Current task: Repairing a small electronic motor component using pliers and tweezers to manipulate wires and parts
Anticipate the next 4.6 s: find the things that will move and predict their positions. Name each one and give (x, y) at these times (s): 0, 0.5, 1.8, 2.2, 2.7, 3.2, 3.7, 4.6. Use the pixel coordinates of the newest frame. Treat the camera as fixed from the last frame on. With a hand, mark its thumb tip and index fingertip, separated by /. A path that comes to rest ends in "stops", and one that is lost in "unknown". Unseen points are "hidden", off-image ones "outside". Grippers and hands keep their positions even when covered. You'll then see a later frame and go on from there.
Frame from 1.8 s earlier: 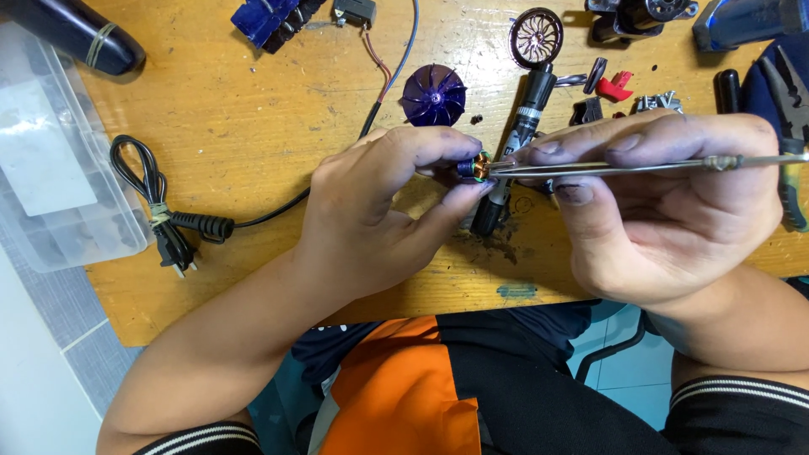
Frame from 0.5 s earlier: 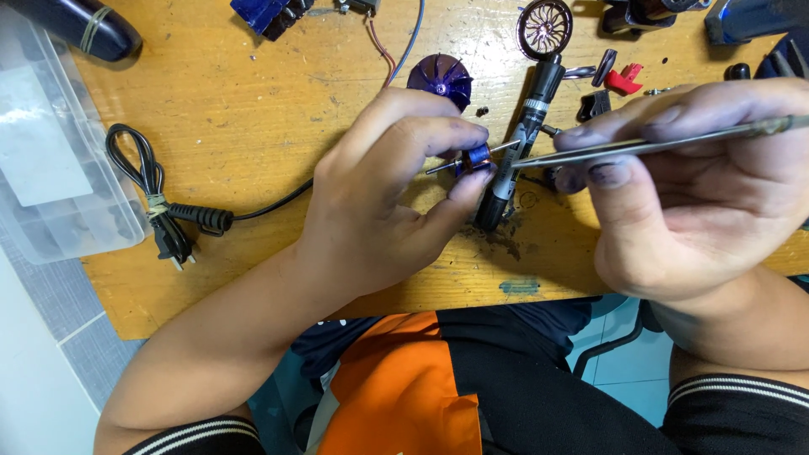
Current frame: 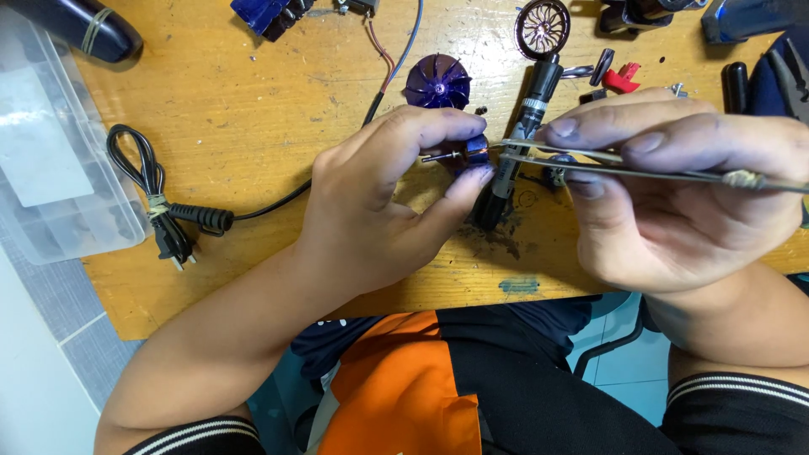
small motor rotor with copper windings: (475, 150) (477, 155) (474, 158) (475, 160) (477, 164) (474, 156) (472, 154) (488, 165)
metal tweezers: (651, 168) (649, 170) (646, 176) (645, 173) (639, 165) (653, 147) (651, 146) (559, 185)
left hand: (482, 172)/(477, 125) (481, 172)/(479, 133) (470, 172)/(484, 131) (467, 173)/(485, 132) (470, 174)/(489, 138) (464, 171)/(490, 127) (472, 171)/(486, 125) (481, 182)/(503, 137)
right hand: (585, 157)/(659, 151) (578, 163)/(656, 153) (585, 168)/(651, 163) (581, 169)/(645, 158) (582, 162)/(647, 149) (601, 143)/(668, 136) (600, 146)/(666, 133) (528, 167)/(522, 170)

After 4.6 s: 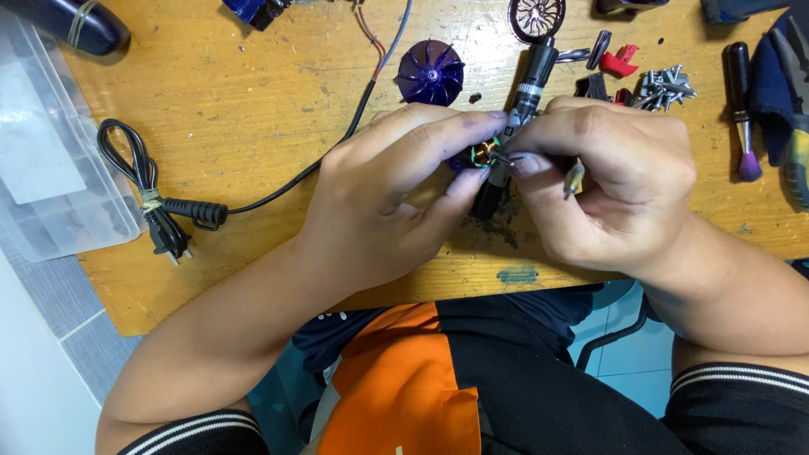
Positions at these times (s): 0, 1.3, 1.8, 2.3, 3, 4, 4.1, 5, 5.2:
small motor rotor with copper windings: (483, 152) (488, 160) (478, 155) (466, 118) (459, 113) (469, 127) (471, 130) (478, 134) (481, 134)
metal tweezers: (556, 171) (581, 177) (591, 182) (721, 79) (699, 104) (653, 170) (652, 174) (661, 153) (666, 130)
left hand: (477, 169)/(498, 122) (481, 178)/(506, 134) (483, 170)/(497, 128) (466, 153)/(491, 93) (430, 142)/(484, 90) (455, 168)/(482, 87) (457, 168)/(486, 90) (467, 167)/(494, 95) (470, 169)/(498, 98)
right hand: (524, 152)/(518, 156) (528, 148)/(525, 159) (541, 146)/(538, 168) (685, 101)/(642, 66) (698, 117)/(714, 80) (625, 168)/(632, 142) (619, 172)/(626, 144) (640, 145)/(628, 138) (642, 131)/(626, 113)

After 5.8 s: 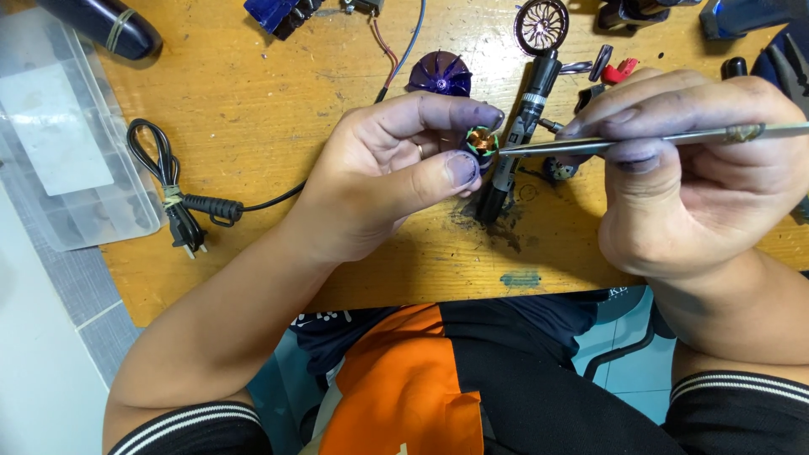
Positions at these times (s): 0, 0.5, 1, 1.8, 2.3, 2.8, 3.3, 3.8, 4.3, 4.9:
small motor rotor with copper windings: (480, 142) (474, 127) (469, 122) (471, 106) (474, 114) (479, 128) (442, 163) (403, 175) (394, 174) (383, 173)
metal tweezers: (657, 140) (656, 151) (650, 158) (658, 136) (669, 121) (693, 67) (708, 63) (615, 91) (601, 45) (514, 138)
left hand: (466, 168)/(491, 117) (456, 149)/(487, 105) (457, 151)/(467, 107) (445, 151)/(482, 75) (471, 148)/(480, 87) (476, 159)/(493, 99) (440, 185)/(468, 161) (471, 156)/(486, 149) (422, 106)/(436, 99) (453, 140)/(463, 129)
right hand: (633, 138)/(627, 123) (632, 143)/(622, 136) (625, 144)/(610, 143) (646, 128)/(641, 118) (690, 117)/(662, 101) (749, 70)/(718, 43) (713, 54)/(694, 44) (615, 95)/(592, 84) (607, 85)/(628, 55) (518, 156)/(509, 134)

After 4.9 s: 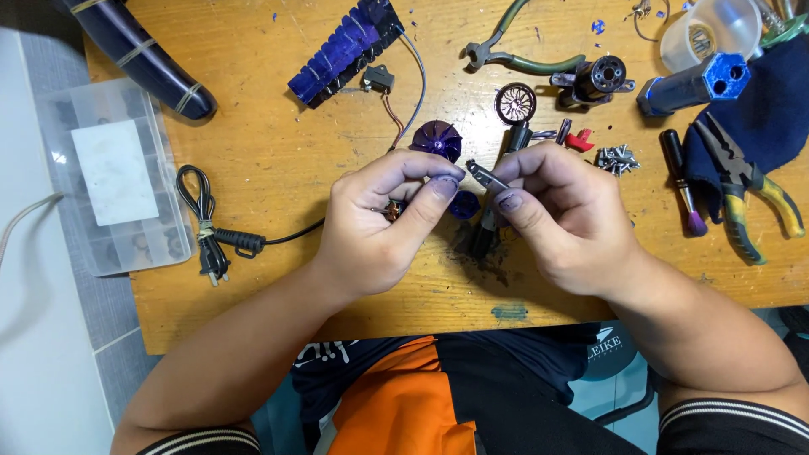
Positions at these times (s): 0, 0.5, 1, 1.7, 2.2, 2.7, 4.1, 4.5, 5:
right hand: (502, 197)/(494, 182) (503, 192)/(501, 185) (500, 194)/(497, 184) (512, 184)/(519, 185) (505, 188)/(506, 175) (499, 189)/(500, 183) (509, 183)/(515, 176) (507, 184)/(515, 173) (514, 180)/(520, 179)

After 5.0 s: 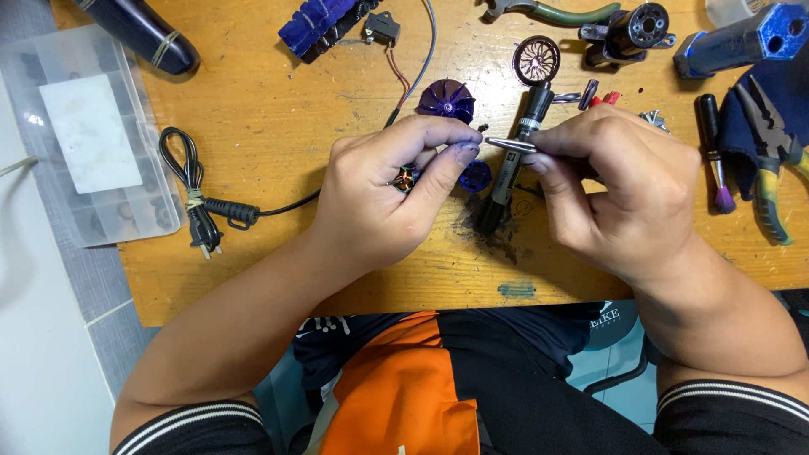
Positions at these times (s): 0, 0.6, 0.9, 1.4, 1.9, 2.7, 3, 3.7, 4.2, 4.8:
small motor rotor with copper windings: (404, 179) (412, 172) (416, 168) (421, 170) (407, 188) (421, 171) (419, 174) (406, 170) (410, 175) (415, 178)
metal tweezers: (522, 149) (523, 151) (515, 170) (496, 204) (494, 175) (509, 171) (494, 216) (491, 178) (525, 144) (526, 140)
left hand: (466, 152)/(472, 137) (465, 156)/(474, 144) (469, 157)/(476, 153) (476, 174)/(482, 165) (461, 174)/(461, 165) (473, 166)/(480, 158) (474, 180)/(474, 173) (458, 162)/(461, 157) (461, 166)/(460, 166) (465, 170)/(465, 170)
right hand: (535, 147)/(542, 146) (533, 157)/(541, 153) (519, 180)/(529, 177) (503, 209)/(507, 210) (501, 181)/(511, 183) (514, 185)/(515, 184) (505, 221)/(502, 219) (502, 181)/(511, 188) (535, 148)/(536, 155) (532, 150)/(533, 152)

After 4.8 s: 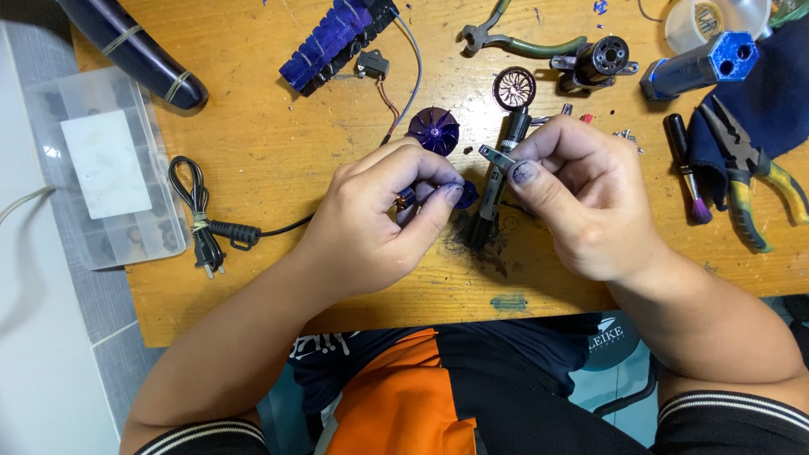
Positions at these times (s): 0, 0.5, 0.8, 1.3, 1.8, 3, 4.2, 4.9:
metal tweezers: (506, 162) (504, 162) (503, 163) (502, 163) (500, 165) (485, 215) (467, 194) (490, 181)
left hand: (450, 190)/(450, 190) (450, 190)/(450, 190) (451, 192)/(452, 190) (453, 194)/(454, 192) (447, 193)/(447, 189) (446, 199)/(451, 194) (431, 190)/(435, 183) (445, 198)/(447, 186)
right hand: (512, 171)/(514, 173) (514, 172)/(512, 173) (512, 173)/(510, 172) (510, 172)/(511, 173) (513, 169)/(517, 172) (491, 213)/(495, 208) (500, 183)/(475, 181) (503, 181)/(506, 178)

